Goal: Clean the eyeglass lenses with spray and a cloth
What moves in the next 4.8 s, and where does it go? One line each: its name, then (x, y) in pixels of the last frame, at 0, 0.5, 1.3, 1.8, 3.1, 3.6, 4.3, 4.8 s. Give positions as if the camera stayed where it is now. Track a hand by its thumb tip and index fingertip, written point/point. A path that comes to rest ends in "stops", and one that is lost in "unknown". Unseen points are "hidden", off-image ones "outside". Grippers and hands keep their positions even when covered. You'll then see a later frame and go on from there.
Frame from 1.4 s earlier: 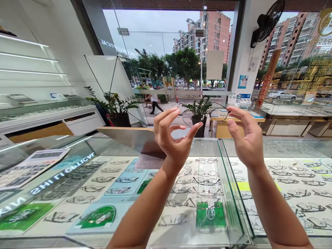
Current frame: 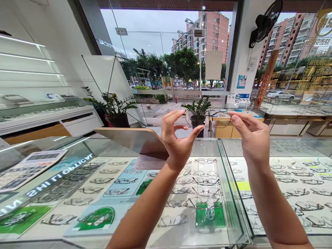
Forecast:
dark thin-framed eyeglasses: (208, 118) (208, 117) (209, 117) (208, 120) (207, 123) (205, 138) (201, 157) (202, 164)
left hand: (203, 126)/(185, 112) (202, 126)/(185, 112) (204, 126)/(189, 111) (200, 124)/(185, 113) (197, 121)/(191, 112) (207, 129)/(208, 133) (183, 151)/(177, 154) (176, 155)/(173, 159)
right hand: (231, 116)/(229, 113) (231, 119)/(229, 117) (232, 116)/(231, 116) (228, 117)/(228, 118) (224, 125)/(220, 113) (208, 136)/(202, 133) (206, 160)/(209, 159) (206, 169)/(206, 167)

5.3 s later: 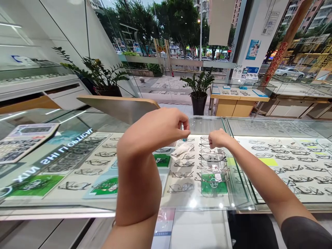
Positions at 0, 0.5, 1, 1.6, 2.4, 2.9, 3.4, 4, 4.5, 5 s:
clear-framed eyeglasses: hidden hidden hidden (211, 137) (217, 130) (215, 134) (212, 136) (210, 139) (212, 140) (213, 140)
left hand: (184, 133)/(183, 137) (187, 135)/(184, 139) (187, 135)/(185, 140) (191, 123)/(184, 129) (208, 124)/(201, 127) (204, 133)/(200, 137) (210, 133)/(206, 140) (213, 141)/(209, 142) (215, 140)/(208, 141) (207, 137)/(206, 139)
right hand: (212, 148)/(212, 147) (212, 145)/(210, 147) (213, 145)/(212, 146) (215, 136)/(211, 137) (224, 133)/(220, 133) (219, 138)/(215, 136) (216, 141)/(211, 138) (213, 143)/(208, 140) (213, 139)/(213, 140) (216, 140)/(217, 142)

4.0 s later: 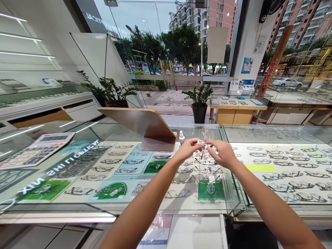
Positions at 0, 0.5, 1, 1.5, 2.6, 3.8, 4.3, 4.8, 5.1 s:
clear-framed eyeglasses: (204, 143) (206, 144) (207, 144) (208, 147) (214, 134) (225, 130) (224, 130) (218, 136) (211, 142)
small white spray bottle: (182, 138) (182, 138) (182, 138) (182, 138) (182, 138) (182, 136) (183, 137) (191, 138) (192, 139)
left hand: (207, 145)/(204, 146) (208, 143)/(203, 146) (202, 142)/(201, 144) (191, 136)/(193, 137) (204, 137)/(199, 140) (187, 133)/(181, 126) (186, 141)/(184, 139) (187, 126)/(193, 139) (191, 131)/(196, 140)
right hand: (207, 147)/(203, 144) (206, 143)/(208, 144) (209, 143)/(211, 146) (209, 147)/(212, 149) (219, 135)/(219, 135) (227, 129)/(229, 129) (224, 131)/(226, 131) (216, 136)/(217, 138) (207, 143)/(209, 145)

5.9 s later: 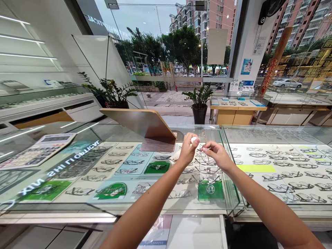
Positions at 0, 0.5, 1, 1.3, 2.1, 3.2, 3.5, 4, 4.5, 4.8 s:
clear-framed eyeglasses: (204, 150) (211, 141) (214, 136) (215, 136) (216, 137) (218, 137) (219, 137) (217, 138) (215, 139) (212, 141)
small white spray bottle: (195, 140) (201, 146) (185, 135) (183, 133) (183, 138) stops
cream cleaning cloth: (176, 156) (176, 156) (176, 156) (176, 156) (176, 156) (183, 155) (183, 154) (200, 145) (207, 148) (207, 151)
left hand: (198, 136)/(197, 142) (207, 145)/(202, 147) (191, 134)/(187, 136) (186, 133)/(185, 136) (187, 139)/(181, 138) (178, 158)/(179, 155) (179, 157)/(178, 155) (197, 143)/(197, 141) (207, 141)/(201, 142) (213, 146)/(211, 152)
right hand: (202, 149)/(204, 151) (210, 140)/(211, 142) (214, 138)/(215, 139) (217, 137)/(217, 138) (218, 135)/(218, 137) (220, 134)/(220, 136) (220, 134)/(220, 136) (218, 136)/(218, 138) (214, 137)/(214, 139) (211, 141)/(211, 142)

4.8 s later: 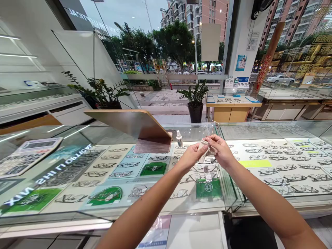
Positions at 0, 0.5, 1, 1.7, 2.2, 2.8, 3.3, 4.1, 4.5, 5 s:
clear-framed eyeglasses: (209, 140) (208, 145) (207, 143) (205, 141) (199, 139) (198, 137) (195, 136) (208, 132) (210, 135) (203, 137)
cream cleaning cloth: (203, 149) (202, 148) (204, 150) (204, 148) (195, 138) (197, 141) (196, 141) (183, 142) (178, 164) (175, 164)
left hand: (209, 145)/(208, 150) (210, 149)/(208, 146) (207, 143)/(207, 149) (202, 138)/(203, 148) (188, 128)/(197, 134) (200, 139)/(201, 140) (195, 134)/(199, 143) (188, 135)/(183, 139) (181, 155)/(177, 156) (191, 138)/(192, 141)
right hand: (207, 139)/(208, 140) (206, 140)/(206, 141) (207, 139)/(208, 140) (208, 137)/(207, 138) (202, 144)/(203, 148) (200, 148)/(199, 147) (199, 148)/(196, 147) (211, 138)/(211, 140) (213, 135)/(212, 137) (211, 138)/(211, 141)

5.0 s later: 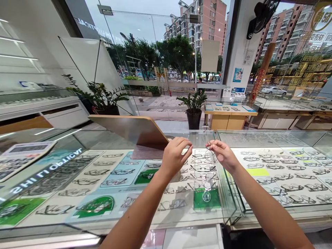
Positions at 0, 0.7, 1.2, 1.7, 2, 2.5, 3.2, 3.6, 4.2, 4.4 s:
clear-framed eyeglasses: (203, 145) (204, 147) (208, 114) (213, 107) (210, 102) (206, 101) (209, 102) (208, 102) (205, 104) (206, 105)
left hand: (192, 145)/(192, 148) (199, 152)/(195, 138) (202, 121)/(182, 102) (202, 115)/(187, 98) (199, 109)/(186, 92) (198, 107)/(184, 92) (199, 108)/(185, 99) (199, 109)/(184, 98) (200, 109)/(184, 99) (201, 110)/(185, 100)
right hand: (211, 146)/(211, 148) (210, 149)/(208, 149) (217, 129)/(227, 106) (223, 116)/(234, 97) (219, 112)/(230, 99) (221, 108)/(230, 99) (224, 108)/(230, 99) (223, 108)/(229, 99) (220, 110)/(226, 102) (221, 110)/(226, 103)

